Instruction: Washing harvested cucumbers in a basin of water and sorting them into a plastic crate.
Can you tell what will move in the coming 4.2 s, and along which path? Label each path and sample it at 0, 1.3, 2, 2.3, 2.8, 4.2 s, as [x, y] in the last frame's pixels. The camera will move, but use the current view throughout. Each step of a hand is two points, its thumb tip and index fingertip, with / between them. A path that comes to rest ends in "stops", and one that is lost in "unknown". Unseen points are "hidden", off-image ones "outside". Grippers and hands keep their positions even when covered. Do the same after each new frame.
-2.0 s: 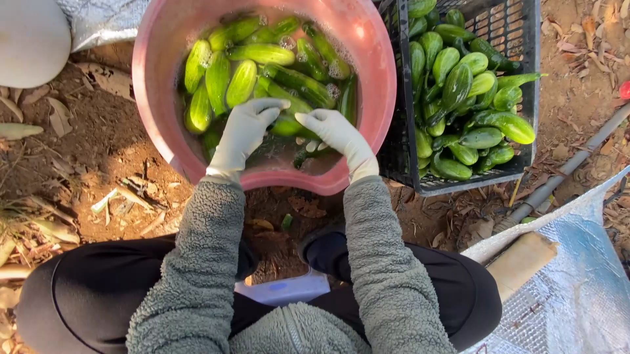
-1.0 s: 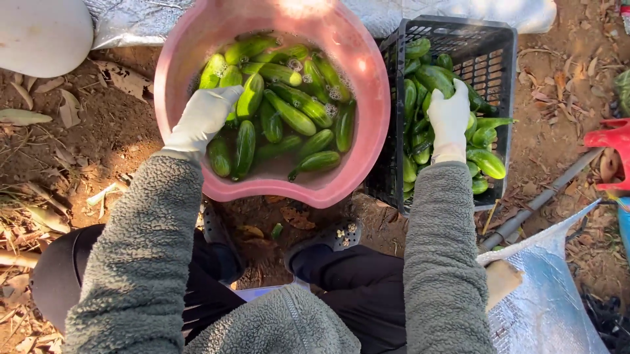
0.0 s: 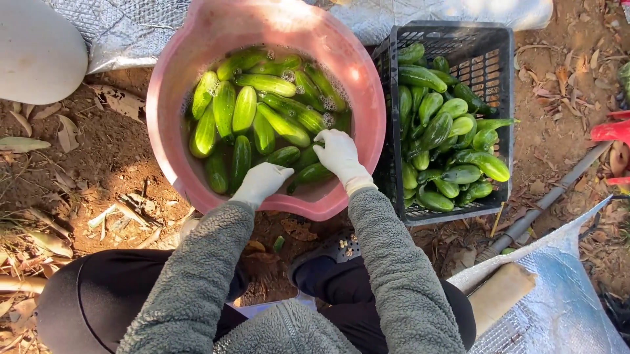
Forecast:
plump green cucumber: [313, 172] [287, 170] [277, 179] [276, 176] stops
left hand: [294, 170]/[289, 173] [299, 170]/[282, 156] [277, 185]/[273, 165] [279, 176]/[262, 159] [265, 167]/[261, 159] [263, 160]/[260, 158]
right hand: [316, 148]/[317, 141] [280, 155]/[286, 165] [288, 174]/[292, 166] [304, 156]/[300, 162] [296, 183]/[294, 170] [295, 179]/[293, 165]

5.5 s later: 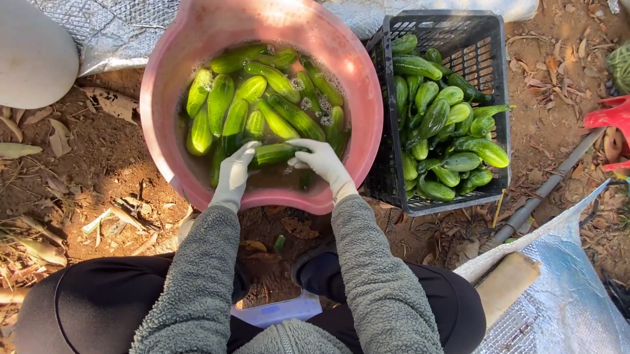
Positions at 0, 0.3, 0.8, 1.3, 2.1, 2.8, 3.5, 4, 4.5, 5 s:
plump green cucumber: [274, 154] [272, 147] [273, 169] [270, 157] [454, 77] [446, 79] stops
slender green cucumber: hidden hidden hidden hidden [284, 144] [277, 147] [272, 162] [267, 167] [269, 169] [273, 160]
left hand: [257, 149]/[258, 141] [260, 147]/[254, 133] [263, 173]/[256, 170] [261, 152]/[259, 140] [251, 150]/[252, 145] [252, 146]/[259, 149] [276, 169]/[265, 157] [255, 149]/[249, 159] [262, 157]/[256, 167] [242, 156]/[244, 158]
right hand: [297, 154]/[289, 141] [301, 139]/[294, 132] [294, 171]/[292, 166] [285, 160]/[288, 154] [463, 83]/[474, 77] [280, 140]/[291, 136] [281, 148]/[289, 149] [282, 158]/[290, 159] [284, 159]/[294, 158] [279, 157]/[286, 152]

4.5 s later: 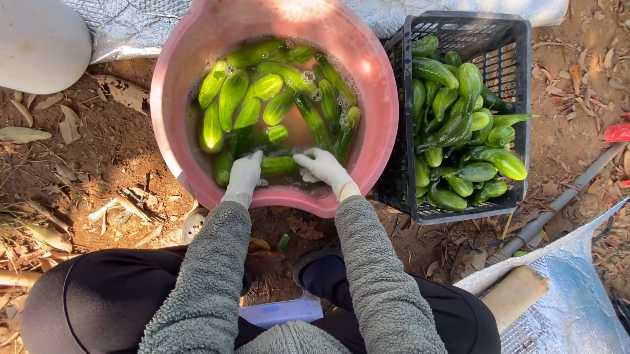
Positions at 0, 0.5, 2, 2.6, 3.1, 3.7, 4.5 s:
slender green cucumber: [279, 166] [282, 158] [282, 165] [273, 165] [280, 167] [282, 160] [299, 175]
left hand: [272, 153]/[265, 163] [252, 151]/[254, 153] [263, 162]/[261, 162] [256, 159]/[254, 150] [266, 162]/[261, 168] [258, 151]/[253, 160] [276, 149]/[263, 150]
right hand: [294, 157]/[304, 155] [290, 155]/[297, 150] [292, 169]/[300, 157] [289, 168]/[298, 163] [294, 170]/[297, 159] [298, 159]/[305, 162] [301, 154]/[305, 150]

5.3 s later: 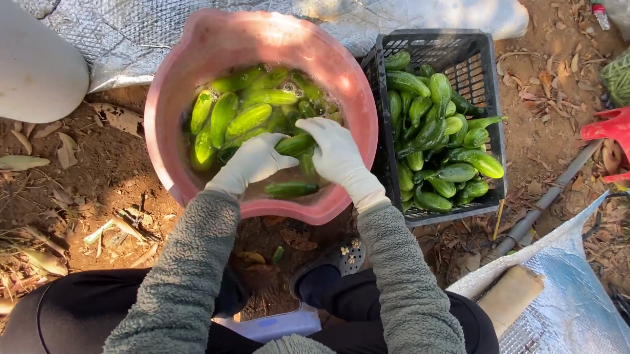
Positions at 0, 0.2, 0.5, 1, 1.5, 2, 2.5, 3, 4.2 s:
light green cucumber: [295, 145] [279, 164] [270, 176] [273, 162] [261, 164] [265, 157] [281, 149] [278, 165] [283, 163]
left hand: [299, 162]/[290, 139] [289, 171]/[278, 156] [269, 188]/[254, 166] [277, 164]/[261, 152] [245, 139]/[246, 160] [264, 136]/[259, 132] [294, 197]/[283, 178] [261, 188]/[253, 187] [293, 186]/[283, 171]
right hand: [316, 147]/[297, 122] [298, 166]/[290, 149] [289, 182]/[288, 170] [292, 167]/[295, 163] [263, 177]/[266, 145] [264, 164]/[274, 157] [284, 170]/[287, 145] [287, 183]/[296, 171] [272, 164]/[288, 138]

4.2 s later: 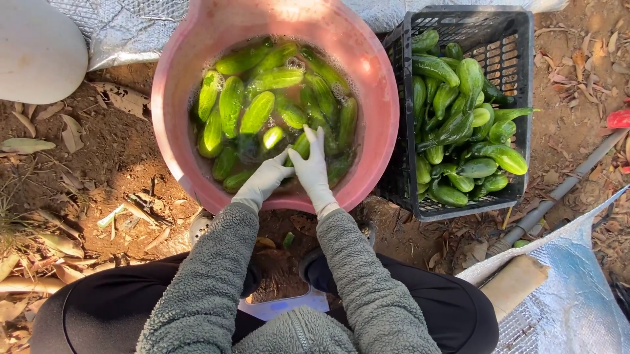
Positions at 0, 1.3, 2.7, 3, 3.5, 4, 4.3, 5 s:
light green cucumber: [299, 148] [333, 135] [473, 54] stops
long dark green cucumber: hidden [282, 152] [285, 163] [289, 150] [276, 145] [299, 162] [295, 167] [286, 172]
left hand: [310, 174]/[299, 156] [259, 148]/[260, 153] [264, 140]/[264, 154] [263, 148]/[263, 156] [289, 159]/[274, 148] [303, 174]/[296, 155] [291, 166]/[289, 167] [278, 166]/[272, 170]
right hand: [289, 151]/[306, 124] [332, 154]/[345, 133] [292, 178]/[297, 154] [301, 151]/[311, 158] [298, 156]/[299, 155] [287, 158]/[314, 139] [314, 146]/[315, 145] [288, 178]/[305, 172]

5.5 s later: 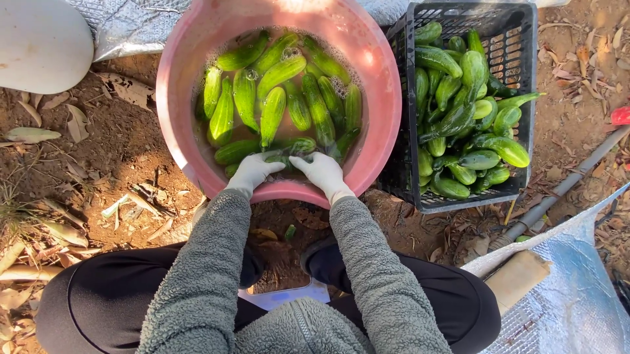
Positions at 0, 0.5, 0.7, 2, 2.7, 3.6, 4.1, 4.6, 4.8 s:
long dark green cucumber: [286, 159] [277, 138] [285, 142] [291, 155] [289, 145] [281, 156] [270, 137] [286, 147] [289, 158]
left hand: [283, 164]/[277, 153] [260, 135]/[255, 126] [281, 152]/[277, 143] [284, 153]/[275, 141] [281, 153]/[274, 138] [272, 145]/[266, 140] [282, 146]/[272, 139] [287, 164]/[278, 139] [291, 171]/[286, 147]
right hand: [289, 158]/[303, 162] [288, 160]/[300, 151] [287, 168]/[297, 155] [298, 145]/[313, 142] [301, 132]/[310, 132] [288, 169]/[298, 160] [269, 166]/[272, 146] [303, 133]/[320, 138] [295, 148]/[306, 141]

